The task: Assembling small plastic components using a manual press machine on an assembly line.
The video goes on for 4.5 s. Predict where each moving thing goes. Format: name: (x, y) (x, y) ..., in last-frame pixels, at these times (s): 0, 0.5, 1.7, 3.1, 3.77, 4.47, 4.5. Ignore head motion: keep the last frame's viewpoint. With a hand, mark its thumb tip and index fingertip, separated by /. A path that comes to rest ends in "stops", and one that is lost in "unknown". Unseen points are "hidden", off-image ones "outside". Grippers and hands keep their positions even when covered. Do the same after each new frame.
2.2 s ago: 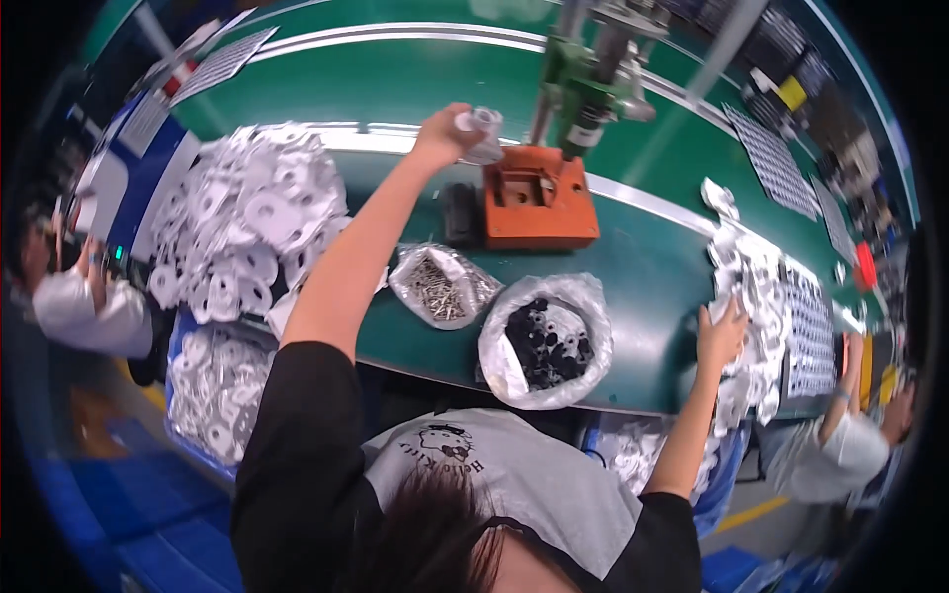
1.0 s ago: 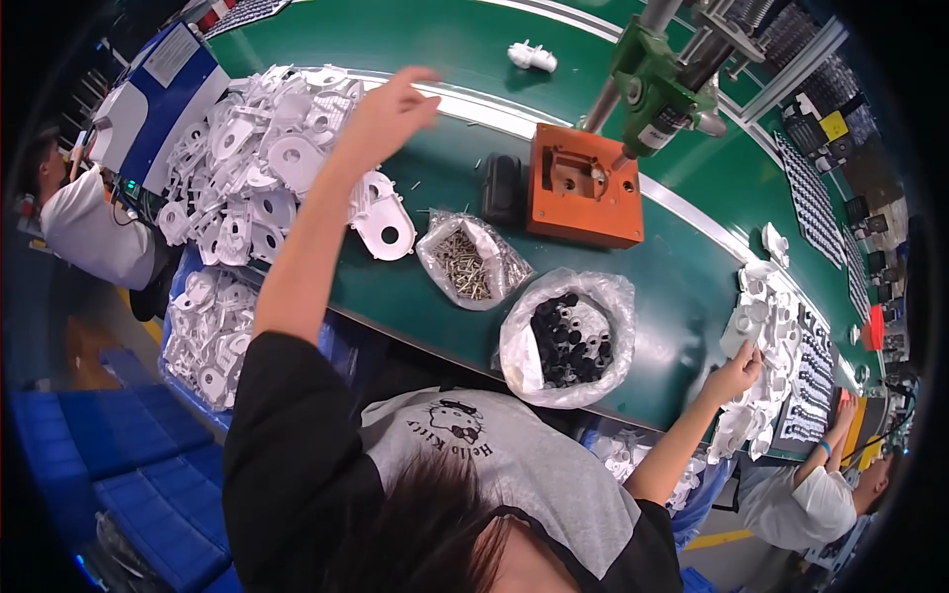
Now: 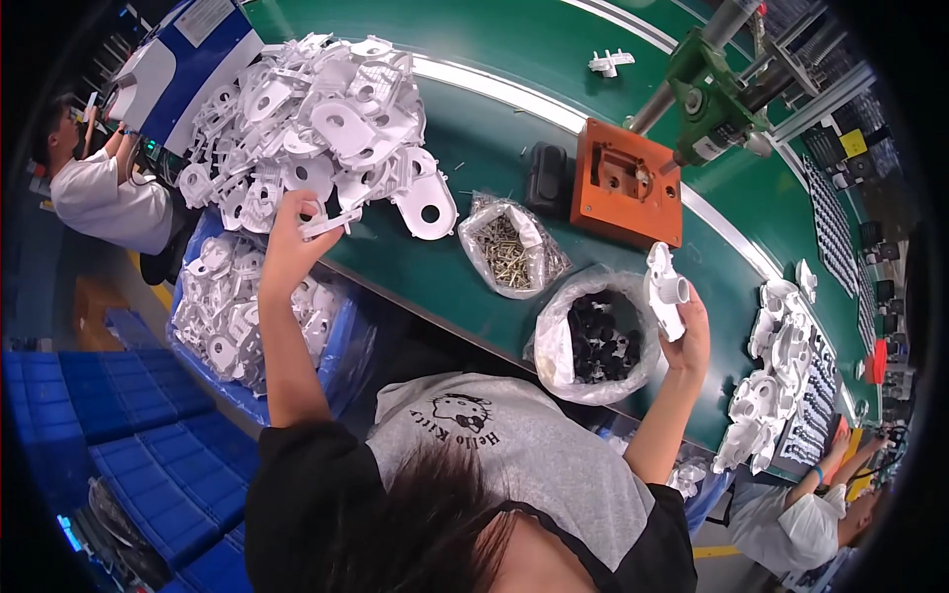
white plastic housing with tube socket: (666, 291) (560, 270) (556, 294) (604, 197) (627, 177) stops
white plastic cover plate with hole: (329, 222) (507, 262) (537, 293) hidden hidden hidden hidden
left hand: (333, 228)/(318, 201) (472, 271)/(490, 192) (550, 286)/(569, 230) (576, 169)/(574, 167) (616, 148)/(607, 130) (623, 232)/(624, 177) (622, 232)/(623, 181)
right hand: (682, 299)/(670, 272) (582, 265)/(564, 236) (566, 296)/(548, 285) (604, 303)/(605, 280) (621, 332)/(625, 319) (662, 245)/(659, 226) (667, 226)/(665, 209)

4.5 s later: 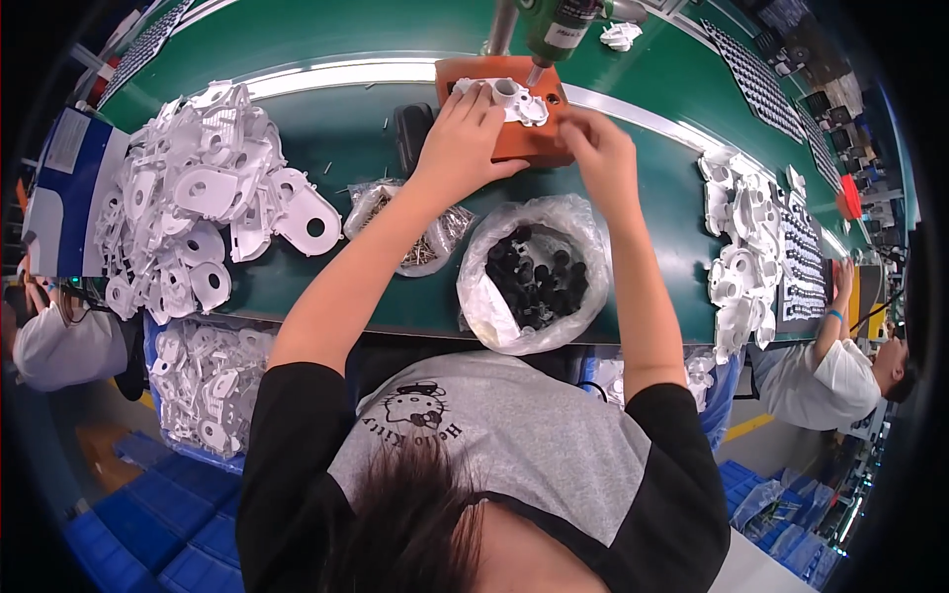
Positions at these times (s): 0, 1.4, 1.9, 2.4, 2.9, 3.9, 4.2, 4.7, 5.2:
white plastic housing with tube socket: (506, 101) (479, 108) (467, 106) (474, 98) (476, 91) (511, 57) (521, 68) (592, 101) (585, 108)
metal press lever with red grip: hidden hidden hidden hidden hidden (734, 48) (673, 104) outside outside
left hand: (517, 161)/(495, 109) (507, 160)/(501, 118) (505, 161)/(504, 119) (509, 161)/(505, 119) (509, 162)/(505, 120) (508, 164)/(504, 123) (500, 170)/(497, 125) (494, 150)/(479, 107) (469, 102)/(474, 77)
right hand: (560, 136)/(552, 119) (411, 254)/(402, 239) (457, 212)/(453, 204) (539, 83)/(539, 83) (530, 93)/(540, 87) unknown

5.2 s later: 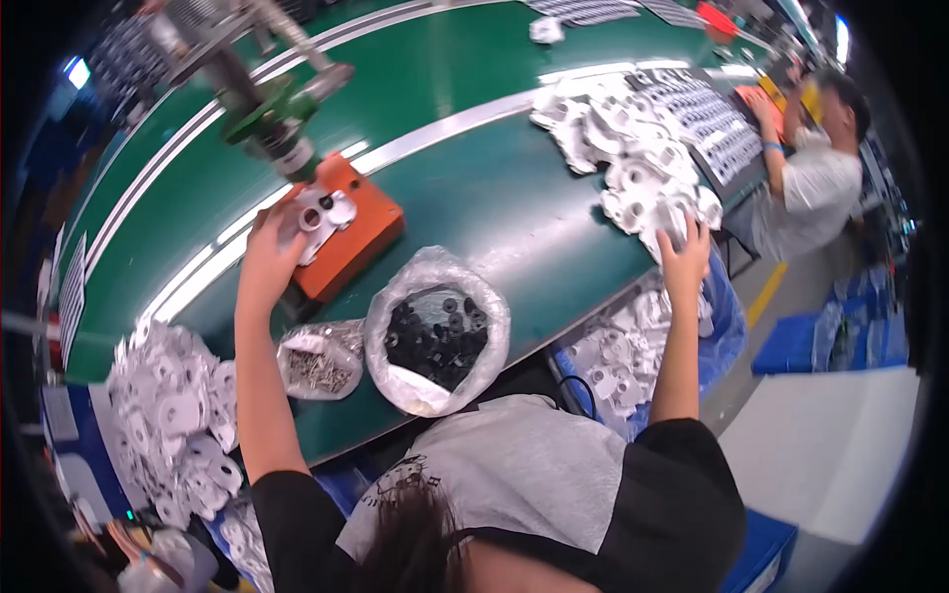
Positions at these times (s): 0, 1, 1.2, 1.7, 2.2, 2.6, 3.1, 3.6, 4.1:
white plastic housing with tube socket: (320, 221) (192, 246) stops
white plastic housing with tube socket: (670, 227) (644, 179) (606, 174) (390, 237) (318, 321) (319, 310) (309, 320) (340, 312) (301, 210)
white plastic cover plate with hole: hidden (161, 336) (159, 331) (153, 318) (301, 307) (298, 310) (297, 321) (346, 318) hidden
left hand: (303, 233)/(297, 207) (185, 343)/(159, 327) (175, 328)/(148, 319) (119, 320)/(139, 313) (254, 297)/(273, 304) (263, 305)/(278, 304) (280, 312)/(282, 310) (344, 325)/(335, 301) (297, 231)/(289, 221)
right hand: (660, 232)/(688, 214) (658, 197)/(671, 183) (654, 184)/(634, 167) (442, 242)/(434, 211) (347, 327)/(319, 316) (345, 321)/(310, 305) (350, 330)/(316, 320) (373, 309)/(347, 291) (458, 302)/(452, 289)

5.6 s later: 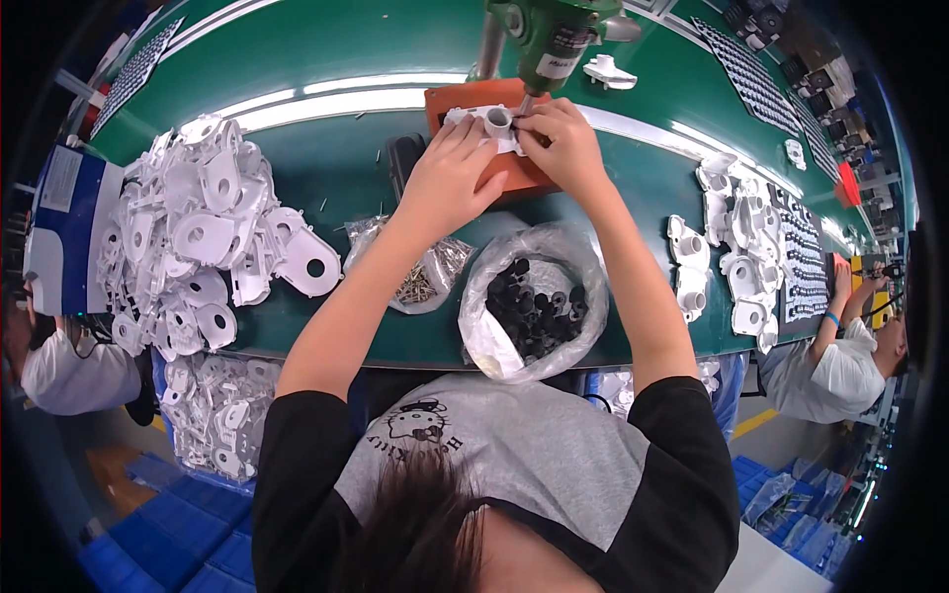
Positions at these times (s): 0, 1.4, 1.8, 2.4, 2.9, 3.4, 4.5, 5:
white plastic housing with tube socket: (491, 126) (476, 146) (486, 139) (476, 139) (477, 135) (465, 134) (507, 120) (530, 141)
metal press lever with red grip: hidden hidden hidden hidden hidden hidden (686, 118) outside
left hand: (498, 172)/(490, 146) (513, 173)/(490, 136) (521, 185)/(489, 142) (521, 185)/(489, 142) (521, 185)/(492, 140) (519, 186)/(490, 144) (521, 186)/(494, 143) (533, 185)/(502, 133)
right hand: (521, 131)/(522, 122) (476, 223)/(471, 210) (530, 108)/(535, 103) (528, 117)/(532, 109) (527, 136)/(526, 121) (630, 94)/(619, 78) (761, 284)/(739, 289) outside

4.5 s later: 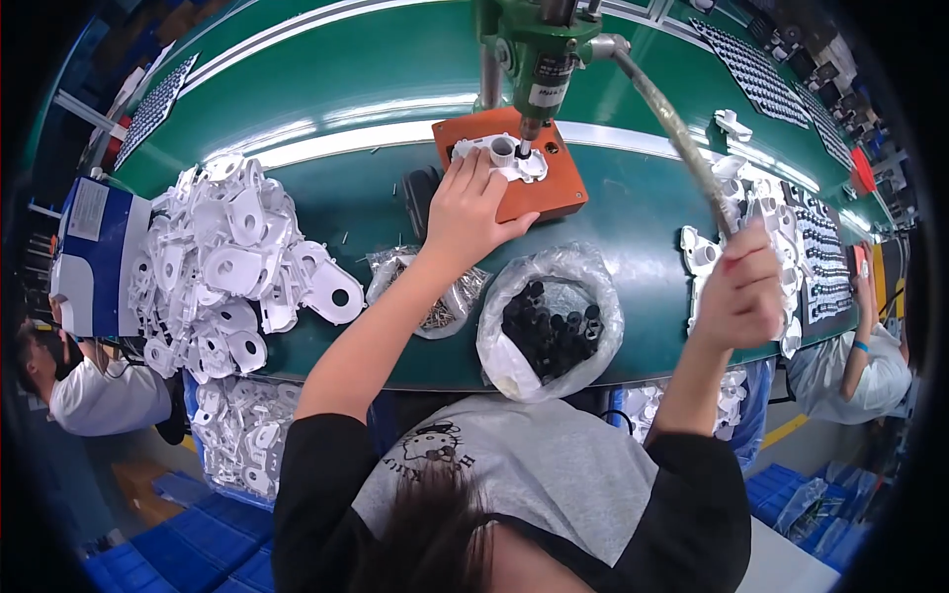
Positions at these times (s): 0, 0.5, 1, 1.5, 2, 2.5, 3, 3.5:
white plastic housing with tube socket: (501, 156) (520, 175) (558, 183) (378, 110) (345, 44) stops
white plastic housing with tube socket: (714, 309) (714, 309) (714, 309) (707, 306) (712, 303) (712, 281) (471, 261) (476, 274)
white plastic cover plate with hole: hidden hidden hidden (239, 173) (246, 173) (243, 151) (434, 271) (454, 294)
metal press lever with red grip: (678, 133) (641, 10) (605, 8) (605, 8) (605, 8) (605, 8) (605, 8) hidden
left hand: (536, 212)/(508, 171) (548, 210)/(515, 162) (506, 183)/(494, 127) (404, 91)/(371, 82) (268, 148)/(254, 143) (234, 138)/(226, 118) (401, 218)/(446, 186) (442, 237)/(482, 220)
right hand: (769, 292)/(749, 299) outside (687, 253)/(704, 232) (690, 311)/(725, 297) (696, 315)/(730, 298) (705, 295)/(722, 276) (483, 312)/(492, 240) (515, 294)/(483, 250)

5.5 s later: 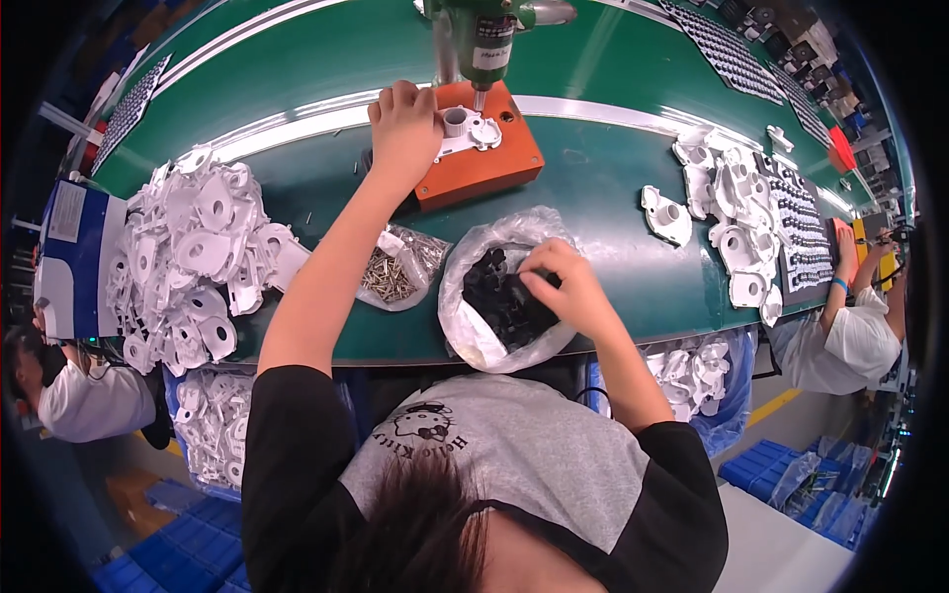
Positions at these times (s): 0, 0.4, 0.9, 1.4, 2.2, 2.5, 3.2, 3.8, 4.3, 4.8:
small black plastic cap: (517, 277) (485, 119) (486, 119) (476, 121) stops
metal press lever with red grip: hidden hidden hidden hidden hidden hidden hidden hidden outside (645, 119)
left hand: (436, 118)/(427, 108) (481, 184)/(457, 144) (477, 179)/(458, 145) (450, 152)/(448, 149) (461, 168)/(456, 148) (471, 172)/(462, 146) (470, 173)/(460, 147) (475, 184)/(457, 153) stops
right hand: (528, 277)/(529, 269) (491, 111)/(494, 105) (487, 114)/(503, 91) (393, 277)/(379, 263) (506, 193)/(494, 184) (511, 111)/(509, 101) (488, 115)/(493, 107) (552, 104)/(543, 82) unknown

